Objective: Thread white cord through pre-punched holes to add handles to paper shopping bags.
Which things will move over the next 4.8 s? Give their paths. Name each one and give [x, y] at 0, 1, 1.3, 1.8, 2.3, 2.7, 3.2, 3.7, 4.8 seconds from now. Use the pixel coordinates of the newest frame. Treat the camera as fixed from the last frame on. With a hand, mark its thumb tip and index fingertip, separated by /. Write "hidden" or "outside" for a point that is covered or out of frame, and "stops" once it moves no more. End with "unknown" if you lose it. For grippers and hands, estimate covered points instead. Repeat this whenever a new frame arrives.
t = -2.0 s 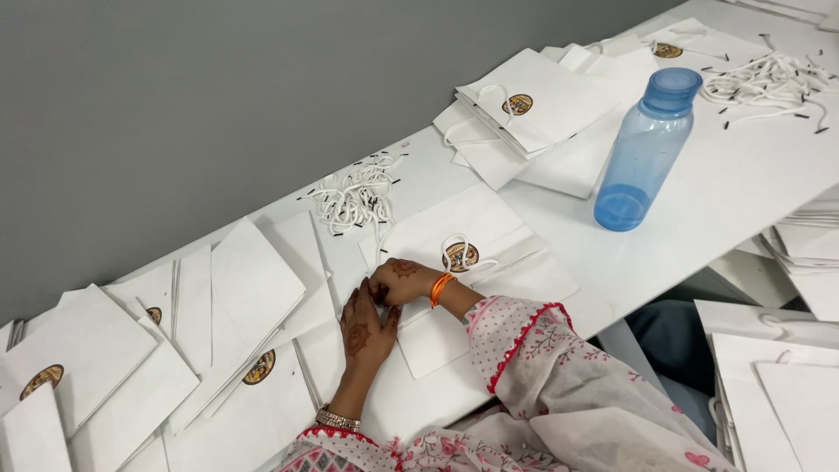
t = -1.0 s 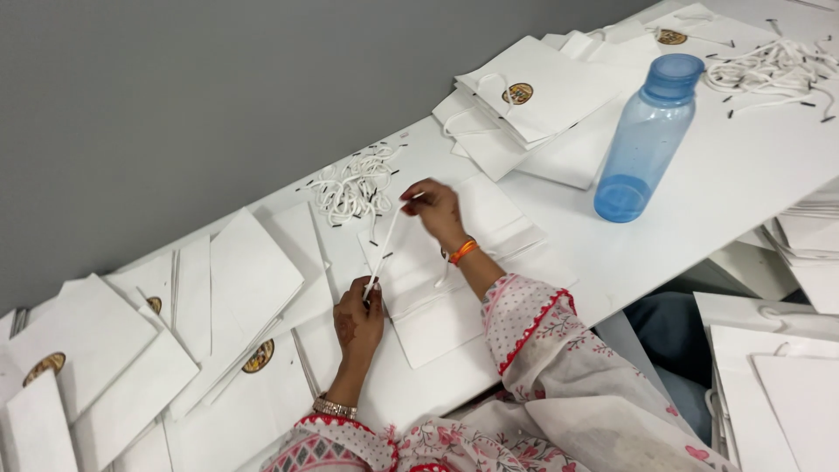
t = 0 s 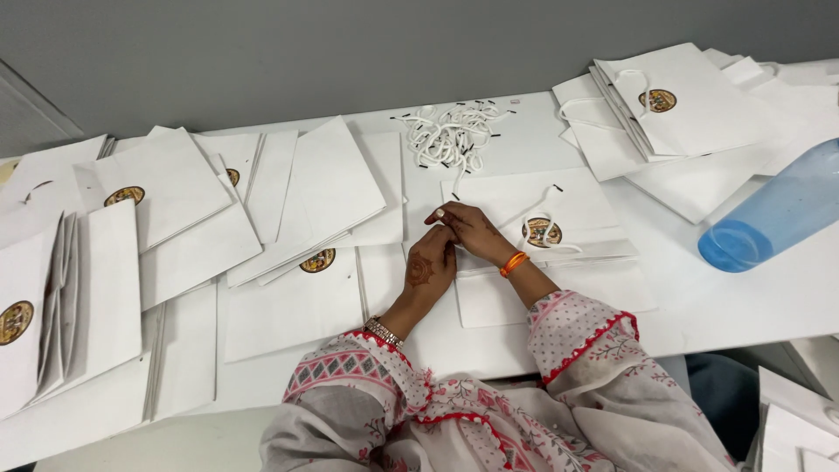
white paper bag with round logo: [540, 246] [547, 254] [553, 252] [568, 279] [571, 280] [570, 282] [566, 281] [569, 283] [559, 280]
white cord with black tips: [505, 220] [641, 268] [659, 289] [565, 276] [571, 285] [567, 288] [563, 296] [562, 302] [566, 305]
left hand: [451, 244]/[456, 237] [492, 275]/[479, 248] [488, 264]/[478, 263] [514, 293]/[532, 272] [504, 290]/[525, 269] [498, 295]/[525, 285] [505, 297]/[527, 286] [511, 302]/[533, 289] [523, 294]/[533, 286]
right hand: [443, 215]/[434, 220] [780, 285]/[772, 273] [682, 285]/[682, 274] [558, 275]/[548, 265] [558, 279]/[548, 270] [551, 287]/[551, 274] [546, 291]/[549, 285] [548, 299]/[546, 288] [548, 302]/[538, 289]

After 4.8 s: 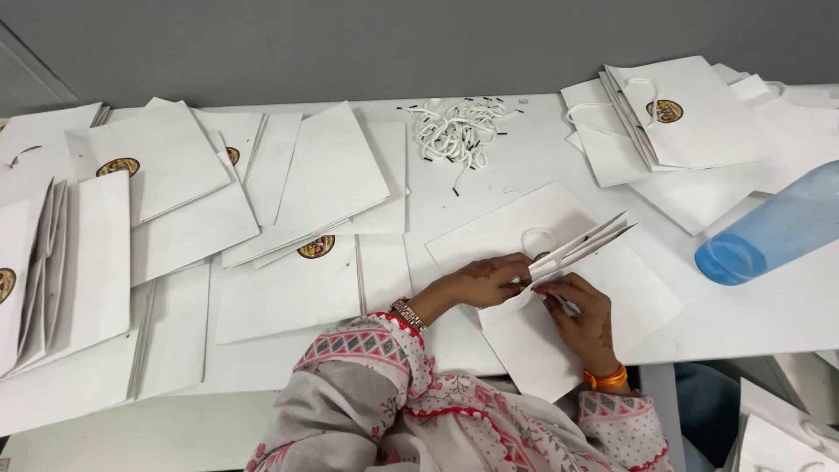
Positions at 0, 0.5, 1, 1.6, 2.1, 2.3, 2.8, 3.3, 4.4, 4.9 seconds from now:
white paper bag with round logo: [557, 278] [554, 281] [556, 281] [556, 283] [552, 287] [552, 287] [552, 284] [550, 287] [538, 288] [523, 292]
white cord with black tips: [564, 302] [566, 303] [572, 287] [562, 302] [582, 281] [611, 282] [663, 320] [621, 348] [588, 357] [575, 347]
left hand: [520, 289]/[530, 282] [519, 289]/[533, 282] [534, 305]/[542, 289] [549, 326]/[565, 288] [528, 284]/[532, 285] [527, 283]/[527, 286] [540, 301]/[547, 278] [595, 300]/[586, 262] [573, 263]/[574, 251] [563, 264]/[569, 256]
right hand: [545, 298]/[537, 284] [546, 296]/[541, 286] [610, 282]/[614, 282] [579, 302]/[580, 289] [642, 300]/[645, 289] [706, 299]/[707, 293] [759, 331]/[784, 310] [658, 291]/[665, 288] [615, 282]/[608, 274] [598, 281]/[591, 270]

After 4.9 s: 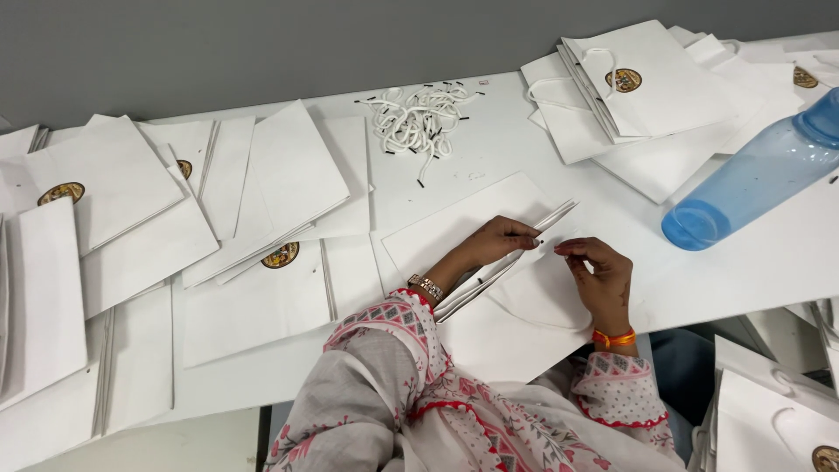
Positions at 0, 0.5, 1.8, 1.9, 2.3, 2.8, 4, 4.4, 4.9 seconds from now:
white paper bag with round logo: [498, 275] [498, 276] [502, 273] [502, 273] [503, 275] [504, 274] [671, 126] stops
white paper bag with round logo: [286, 181] [286, 181] [286, 181] [286, 181] [286, 181] [286, 181] [286, 181] [284, 179] [332, 106]
left hand: [535, 244]/[539, 235] [539, 249]/[542, 239] [538, 261]/[543, 254] [538, 261]/[541, 254] [541, 257]/[540, 255] [560, 300]/[565, 266] [392, 202]/[390, 164] [322, 197]/[303, 169] [344, 184]/[336, 148]
right hand: [568, 258]/[560, 247] [563, 259]/[554, 247] [559, 259]/[560, 251] [560, 260]/[559, 252] [562, 260]/[563, 254] [575, 245]/[593, 225] [513, 192]/[507, 185] [525, 191]/[518, 186] [524, 192]/[518, 186]

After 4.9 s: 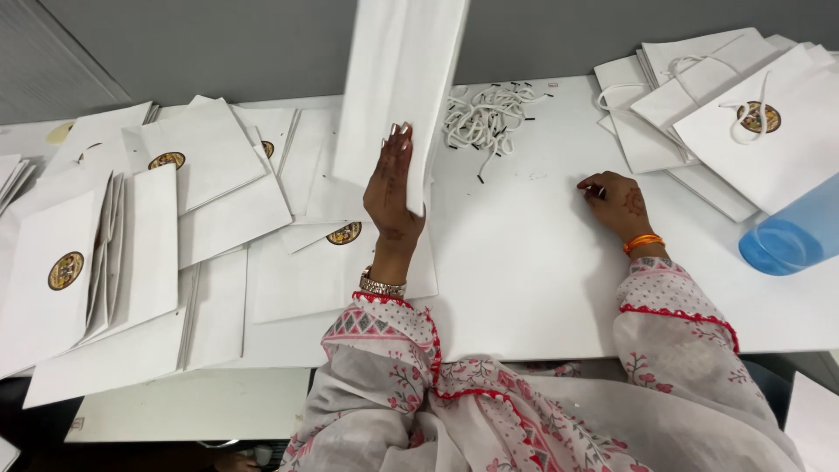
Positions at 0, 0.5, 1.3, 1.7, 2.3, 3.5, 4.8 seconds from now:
white paper bag with round logo: [400, 92] [549, 236] [543, 281] [543, 281] [543, 281] [536, 279] [551, 271]
white cord with black tips: hidden hidden [493, 162] [495, 166] [529, 186] [562, 199] [519, 188]
white cord with black tips: hidden hidden hidden hidden [512, 165] [640, 187] [671, 201]
left hand: [403, 170]/[400, 133] [441, 160]/[450, 158] [483, 185]/[481, 169] [490, 195]/[486, 176] [533, 227]/[557, 207] [523, 255]/[524, 221] [503, 190]/[502, 174]
right hand: [588, 192]/[582, 186] [609, 170]/[590, 175] [607, 200]/[602, 183] [605, 197]/[602, 187] [565, 217]/[553, 199] [660, 188]/[659, 175] [544, 182]/[534, 177]

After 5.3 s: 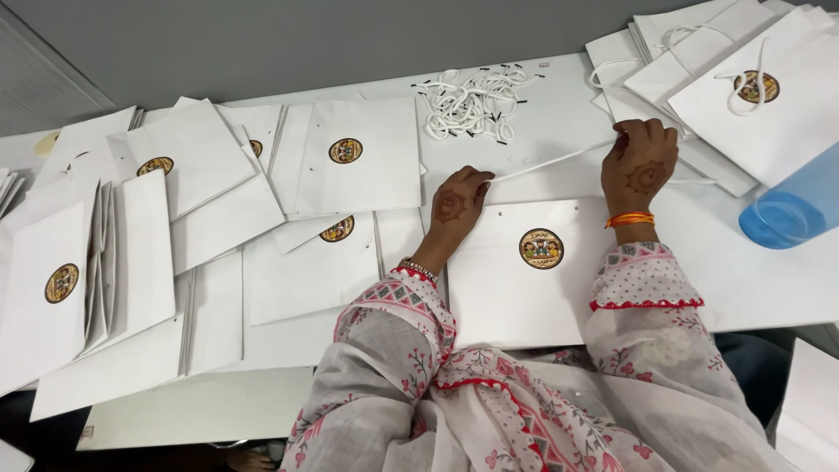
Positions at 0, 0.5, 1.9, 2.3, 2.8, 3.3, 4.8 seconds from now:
white cord with black tips: [553, 161] [516, 180] [730, 137] [588, 209] [591, 215] [585, 212] [593, 212]
left hand: [485, 187]/[492, 179] [493, 192]/[498, 180] [497, 238]/[488, 214] [505, 217]/[500, 199] [501, 223]/[500, 203] [500, 221]/[498, 201] [496, 208]/[495, 207]
right hand: [626, 134]/[619, 128] [531, 168]/[524, 165] [731, 133]/[739, 116] [518, 206]/[507, 199] [514, 218]/[512, 218] [511, 217]/[504, 212] [510, 211]/[510, 203]

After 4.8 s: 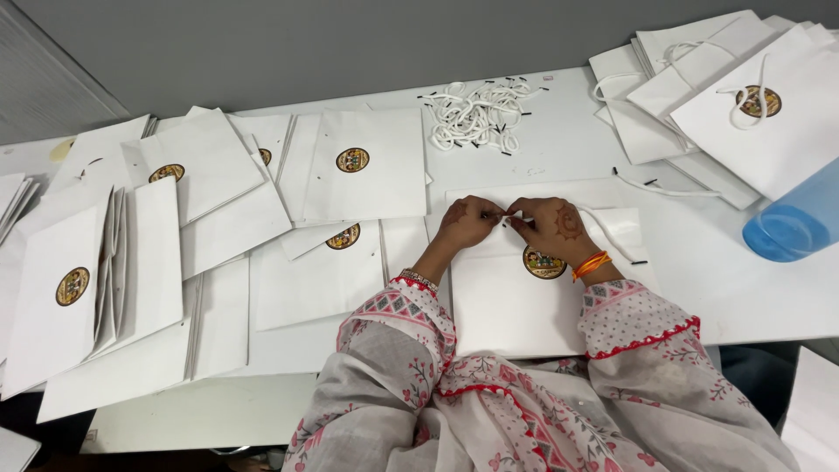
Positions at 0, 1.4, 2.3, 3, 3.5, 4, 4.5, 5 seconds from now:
white cord with black tips: [594, 220] [579, 187] [581, 184] [585, 185] [596, 184] [585, 191] [590, 192] [531, 202]
left hand: [498, 215]/[497, 215] [491, 209]/[495, 204] [529, 216]/[538, 192] [626, 415]/[636, 425] unknown
right hand: [512, 218]/[512, 211] [507, 219]/[515, 206] [516, 214]/[520, 207] [520, 213]/[521, 209] [528, 215]/[528, 208] [524, 218]/[526, 210] [525, 219]/[521, 208] [562, 185]/[559, 180]

